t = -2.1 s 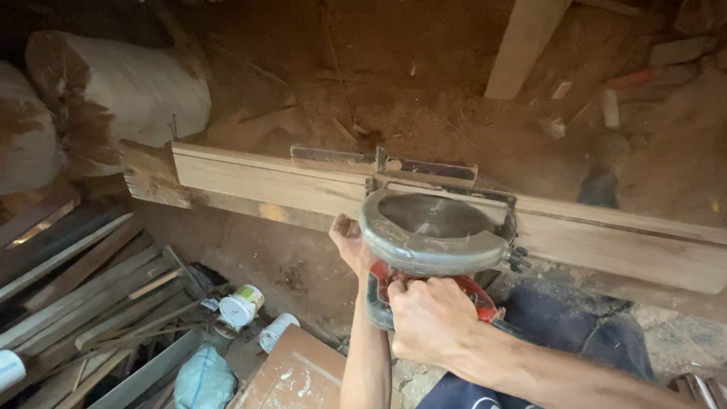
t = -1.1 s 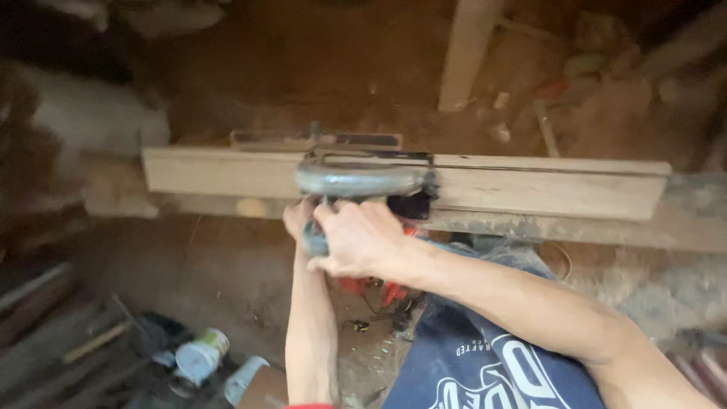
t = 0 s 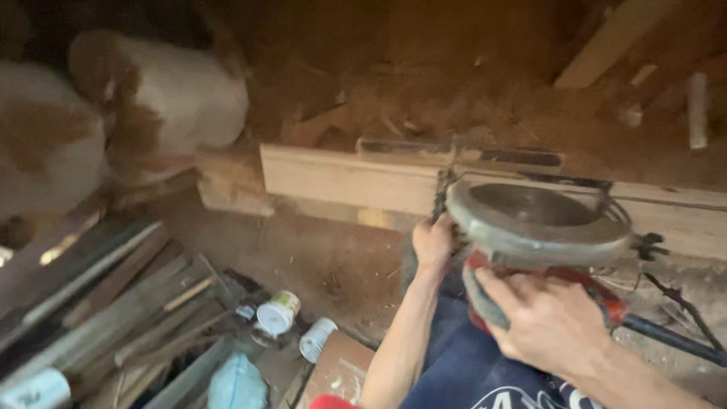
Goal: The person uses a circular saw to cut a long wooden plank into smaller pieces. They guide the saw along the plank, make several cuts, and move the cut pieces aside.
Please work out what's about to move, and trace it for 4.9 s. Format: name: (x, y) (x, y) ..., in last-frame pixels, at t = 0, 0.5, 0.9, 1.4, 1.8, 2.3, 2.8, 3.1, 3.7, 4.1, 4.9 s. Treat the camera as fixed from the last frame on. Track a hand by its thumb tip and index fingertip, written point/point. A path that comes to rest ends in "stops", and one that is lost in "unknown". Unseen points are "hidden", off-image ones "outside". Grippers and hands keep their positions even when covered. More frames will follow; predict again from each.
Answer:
red circular saw with edge guide: (534, 239) (529, 233) (513, 231) (489, 220) (528, 217) (526, 210) (511, 212) (489, 208) (497, 226) (513, 245) (514, 230)
left hand: (450, 214)/(455, 222) (446, 207)/(451, 217) (432, 210)/(430, 209) (417, 209)/(408, 209) (442, 194)/(422, 201) (443, 184)/(415, 195) (434, 185)/(407, 190) (459, 228)/(440, 222) (414, 212)/(400, 215) (444, 213)/(429, 220) (451, 206)/(450, 209)
right hand: (484, 310)/(479, 267) (489, 309)/(478, 259) (488, 300)/(483, 254) (488, 290)/(483, 248) (492, 286)/(483, 239) (482, 281)/(476, 240) (485, 287)/(476, 246) (473, 285)/(468, 237) (496, 321)/(479, 282) (491, 328)/(477, 286) (494, 321)/(490, 296)

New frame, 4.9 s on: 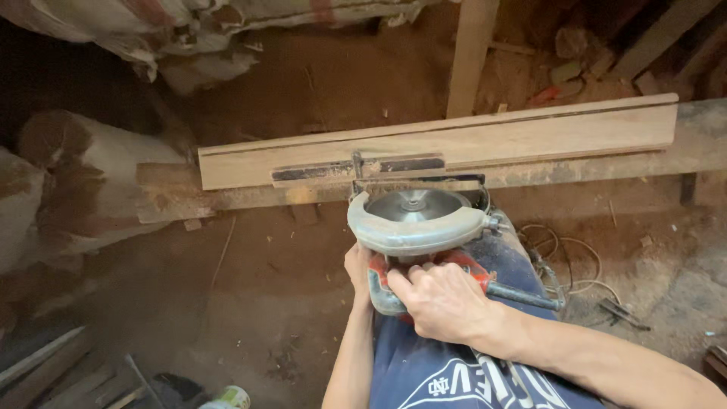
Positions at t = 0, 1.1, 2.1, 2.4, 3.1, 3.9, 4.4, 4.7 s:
red circular saw with edge guide: (418, 231) (410, 237) (429, 257) (432, 252) (420, 268) (427, 265) (407, 261) (419, 262)
long grooved wooden plank: (437, 142) (297, 257) (221, 242) (333, 229) (318, 258) (243, 255) (273, 256) (274, 251)
left hand: (373, 236)/(375, 241) (313, 278)/(294, 225) (283, 243)/(269, 191) (334, 250)/(327, 202) (332, 275)/(327, 226) (251, 268)/(238, 226) (308, 260)/(308, 228) (282, 263)/(281, 226)
right hand: (417, 302)/(404, 280) (412, 288)/(413, 258) (423, 315)/(430, 286) (426, 311)/(428, 282) (421, 324)/(419, 293) (446, 335)/(430, 296) (439, 339)/(418, 320) (450, 345)/(433, 335)

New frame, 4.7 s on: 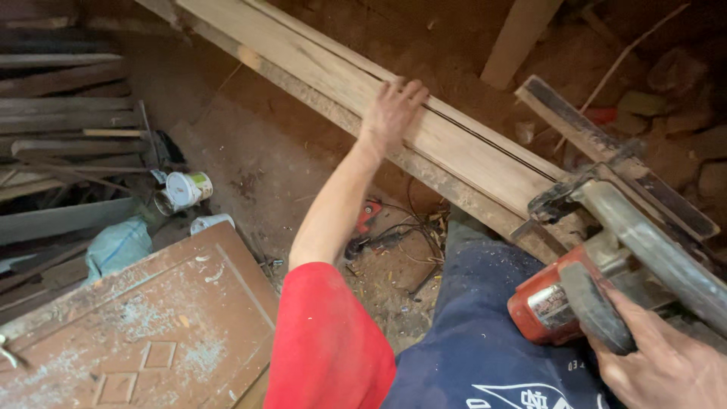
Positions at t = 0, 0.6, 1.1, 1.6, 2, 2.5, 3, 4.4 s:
red circular saw with edge guide: (619, 244) (605, 249) (603, 251) (590, 240) (577, 242) (587, 240) stops
long grooved wooden plank: (420, 125) (450, 114) stops
left hand: (401, 137)/(425, 93) (517, 206)/(495, 199) (498, 203)/(495, 199) (499, 201)/(485, 206) (474, 211)/(485, 215) (488, 203)/(496, 210) (482, 204)/(488, 212) (498, 198)/(464, 184)
right hand: (602, 343)/(586, 323) (567, 328)/(556, 269) (572, 328)/(572, 276) (566, 324)/(563, 268) (550, 330)/(546, 272) (552, 325)/(547, 266) (551, 322)/(547, 265) (552, 318)/(542, 277)

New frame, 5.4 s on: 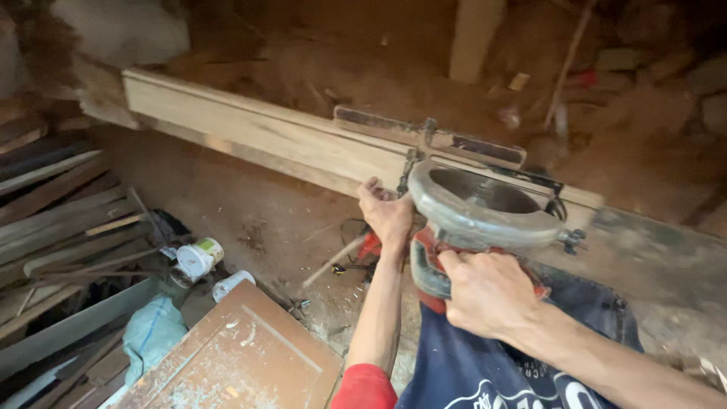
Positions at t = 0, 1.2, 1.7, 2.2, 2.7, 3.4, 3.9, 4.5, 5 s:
red circular saw with edge guide: (483, 216) (460, 194) (444, 205) (440, 200) (439, 197) (429, 193) (415, 206) (425, 247) (634, 228)
long grooved wooden plank: (358, 153) (358, 153) (358, 153) (358, 153) (358, 153) (358, 153) (358, 153) (358, 153) (429, 167)
left hand: (412, 186)/(375, 177) (387, 181)/(356, 174) (373, 178)/(344, 178) (371, 175)/(343, 175) (370, 175)/(343, 175) (362, 172)/(337, 174) (352, 183)/(326, 186) (307, 228)/(288, 224) (464, 191)/(463, 148)
right hand: (457, 291)/(449, 263) (442, 281)/(427, 242) (427, 292)/(412, 246) (415, 280)/(402, 241) (416, 283)/(401, 240) (397, 274)/(381, 237) (391, 297)/(384, 263) (451, 313)/(417, 284) (599, 274)/(629, 252)

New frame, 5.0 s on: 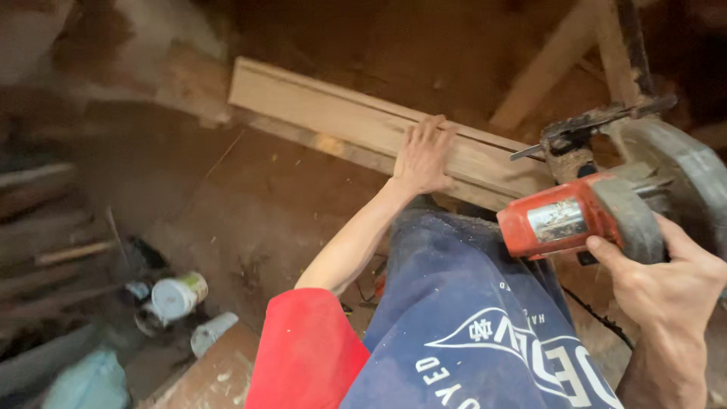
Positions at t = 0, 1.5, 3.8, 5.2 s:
red circular saw with edge guide: (630, 182) (670, 134) outside (724, 140)
long grooved wooden plank: (415, 139) outside (418, 14) (418, 14)
long grooved wooden plank: (548, 62) (548, 62) outside (358, 72)
left hand: (449, 183)/(451, 132) outside outside (434, 118)/(456, 52)
right hand: (595, 239)/(626, 212) (631, 177)/(669, 151) outside (701, 212)/outside

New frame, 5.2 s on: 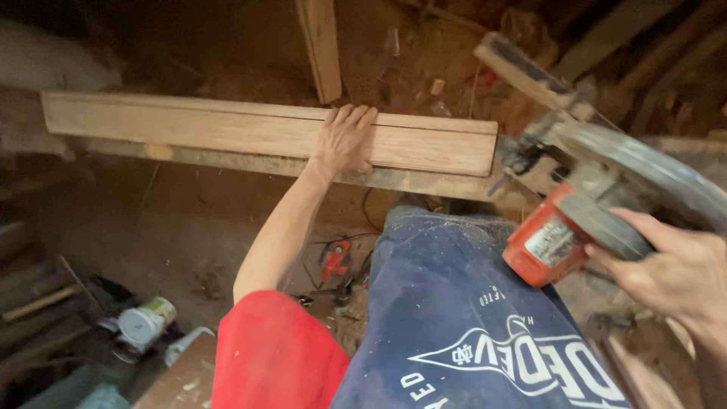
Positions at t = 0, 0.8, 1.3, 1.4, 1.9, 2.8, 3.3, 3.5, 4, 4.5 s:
red circular saw with edge guide: (602, 187) (565, 159) (562, 165) (559, 166) (551, 164) (529, 161) (492, 154) (489, 149) (504, 148) (499, 152)
long grooved wooden plank: (284, 132) (359, 126) stops
left hand: (366, 169)/(371, 108) (480, 155)/(445, 164) (470, 152)/(428, 155) (470, 153)/(424, 154) (460, 156)/(411, 156) (450, 160)/(417, 159) (426, 158)/(396, 158) (428, 156)/(397, 159) (427, 151)/(402, 155) (432, 148)/(402, 149)
right hand: (593, 253)/(610, 214) (580, 234)/(560, 204) (569, 245)/(545, 212) (567, 250)/(544, 220) (557, 245)/(530, 208) (534, 221)/(519, 194) (519, 217)/(514, 191) (530, 212)/(516, 189) (510, 204)/(495, 180) (484, 207)/(486, 183)

